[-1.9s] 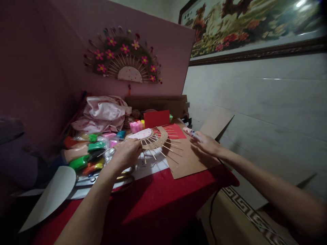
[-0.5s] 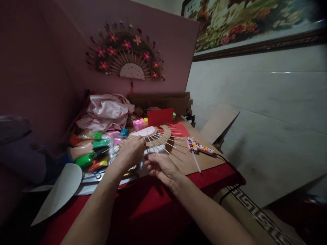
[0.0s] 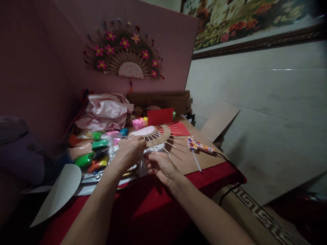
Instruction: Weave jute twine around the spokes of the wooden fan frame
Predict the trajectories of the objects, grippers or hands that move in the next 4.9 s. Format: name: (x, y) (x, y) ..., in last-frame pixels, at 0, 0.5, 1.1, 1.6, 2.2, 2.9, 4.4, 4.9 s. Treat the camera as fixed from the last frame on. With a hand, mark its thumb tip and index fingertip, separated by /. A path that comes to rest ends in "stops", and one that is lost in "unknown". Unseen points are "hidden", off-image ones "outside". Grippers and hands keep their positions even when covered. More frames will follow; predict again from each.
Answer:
left hand: (145, 145)/(145, 147) (144, 147)/(143, 151) (144, 146)/(145, 147) (145, 146)/(148, 146) (133, 151)/(139, 145) (145, 152)/(141, 151) (143, 147)/(144, 148) (144, 152)/(146, 152)
right hand: (146, 156)/(148, 157) (147, 154)/(151, 155) (147, 152)/(149, 155) (148, 153)/(151, 155) (152, 151)/(153, 153) (166, 160)/(166, 161) (162, 153)/(160, 153) (163, 152)/(161, 153)

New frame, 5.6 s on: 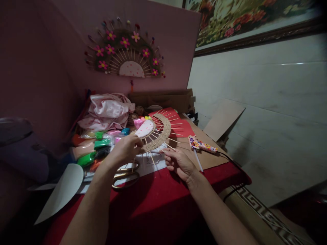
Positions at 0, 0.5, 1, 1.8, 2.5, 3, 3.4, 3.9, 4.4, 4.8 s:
floral patterned hot glue gun: (202, 146) (202, 146) (202, 146) (202, 146) (202, 146) (201, 144) (193, 146) (174, 150) (166, 150) (165, 150)
left hand: (141, 149)/(142, 149) (143, 151)/(142, 153) (142, 151)/(143, 154) (142, 150)/(143, 152) (145, 149)/(145, 151) (143, 150)/(144, 152) (143, 150)/(143, 152) (147, 151)/(146, 154) stops
right hand: (165, 152)/(162, 151) (167, 150)/(164, 150) (167, 151)/(165, 150) (169, 151)/(166, 151) (172, 149)/(169, 150) (206, 146)/(201, 139) unknown

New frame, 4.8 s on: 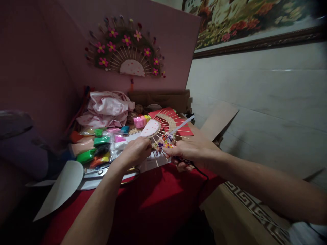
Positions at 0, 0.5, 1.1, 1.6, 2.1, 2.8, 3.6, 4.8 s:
floral patterned hot glue gun: (168, 146) (168, 145) (168, 146) (171, 143) (208, 139) (205, 148) stops
left hand: (150, 148)/(147, 152) (149, 148)/(147, 152) (149, 148)/(147, 152) (149, 148)/(146, 152) (145, 146)/(144, 149) (146, 145)/(146, 148) (146, 145)/(146, 148) (149, 145)/(150, 146)
right hand: (164, 151)/(169, 156) (163, 154)/(171, 157) (164, 154)/(172, 158) (167, 147)/(169, 155) (206, 142)/(204, 139) (173, 157)/(168, 161) (150, 161)/(150, 160) (152, 155)/(152, 155)

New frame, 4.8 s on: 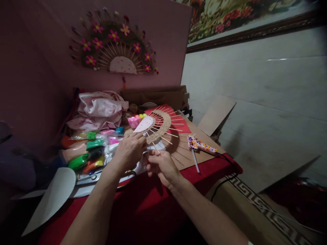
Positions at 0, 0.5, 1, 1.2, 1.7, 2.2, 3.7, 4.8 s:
left hand: (144, 146)/(145, 147) (147, 146)/(145, 149) (130, 132)/(130, 130) (128, 132)/(128, 135) (134, 140)/(133, 134) (133, 140)/(132, 134) (141, 147)/(138, 146) (143, 146)/(143, 149)
right hand: (146, 157)/(146, 157) (147, 158)/(146, 156) (150, 155)/(149, 155) (151, 155)/(151, 155) (152, 156)/(152, 155) (152, 155)/(152, 155) (161, 148)/(160, 148) (166, 144)/(163, 146)

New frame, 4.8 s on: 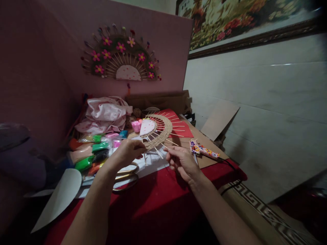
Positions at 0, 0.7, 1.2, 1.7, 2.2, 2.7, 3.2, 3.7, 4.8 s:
floral patterned hot glue gun: (203, 150) (203, 150) (203, 150) (200, 148) (190, 146) (171, 141) (161, 139) stops
left hand: (146, 150)/(146, 152) (144, 151)/(145, 153) (145, 148)/(146, 147) (143, 147)/(145, 143) stops
right hand: (168, 148)/(165, 150) (168, 148)/(166, 150) (172, 149)/(168, 153) (208, 154)/(200, 145) unknown

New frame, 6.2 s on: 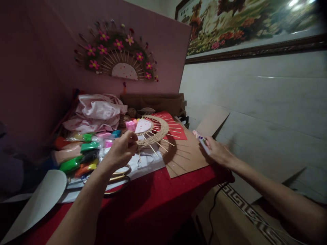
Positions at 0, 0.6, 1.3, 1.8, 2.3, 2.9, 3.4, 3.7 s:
floral patterned hot glue gun: (203, 141) (197, 153) stops
left hand: (136, 146)/(136, 142) (135, 147)/(137, 143) (136, 147)/(139, 146) (138, 148)/(141, 148) (134, 144)/(137, 141) (142, 146)/(138, 155) (141, 143)/(138, 153) (140, 141)/(138, 153)
right hand: (201, 142)/(200, 141) (176, 164)/(174, 170) (138, 159)/(139, 160) (139, 157)/(140, 158) (140, 156)/(140, 158) (141, 156)/(140, 158) stops

